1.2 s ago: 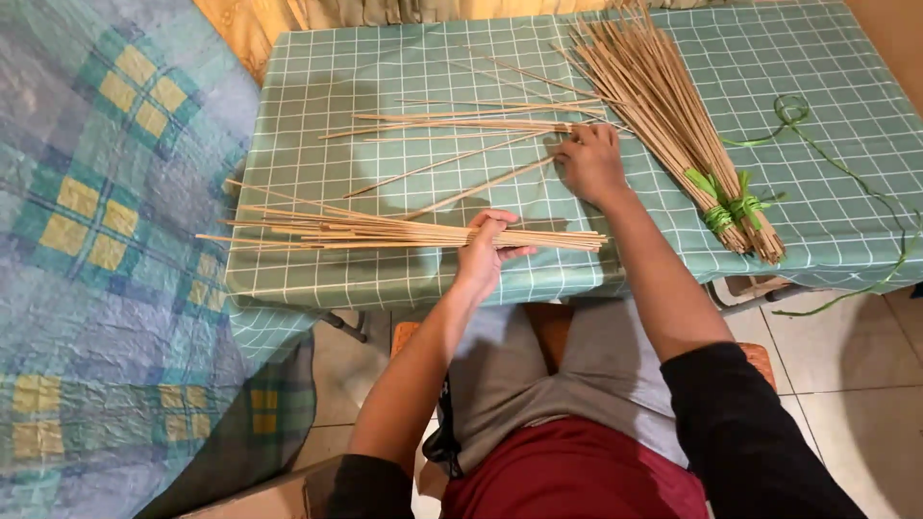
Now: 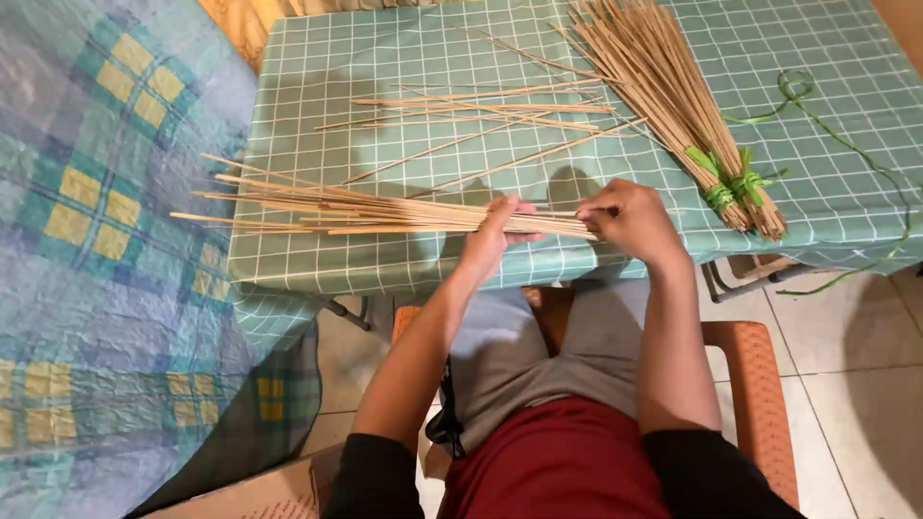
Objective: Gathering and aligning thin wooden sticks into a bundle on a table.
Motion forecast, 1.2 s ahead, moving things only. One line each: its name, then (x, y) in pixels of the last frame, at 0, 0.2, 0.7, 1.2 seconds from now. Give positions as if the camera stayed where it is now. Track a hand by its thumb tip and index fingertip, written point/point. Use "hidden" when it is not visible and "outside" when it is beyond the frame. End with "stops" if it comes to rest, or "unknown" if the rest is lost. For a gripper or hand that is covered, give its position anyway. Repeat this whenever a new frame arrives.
left hand: (511, 198)/(526, 202) (504, 197)/(521, 204) (474, 189)/(480, 173) (486, 192)/(493, 182)
right hand: (585, 215)/(576, 210) (587, 213)/(587, 202) (647, 188)/(708, 142) (592, 214)/(607, 168)

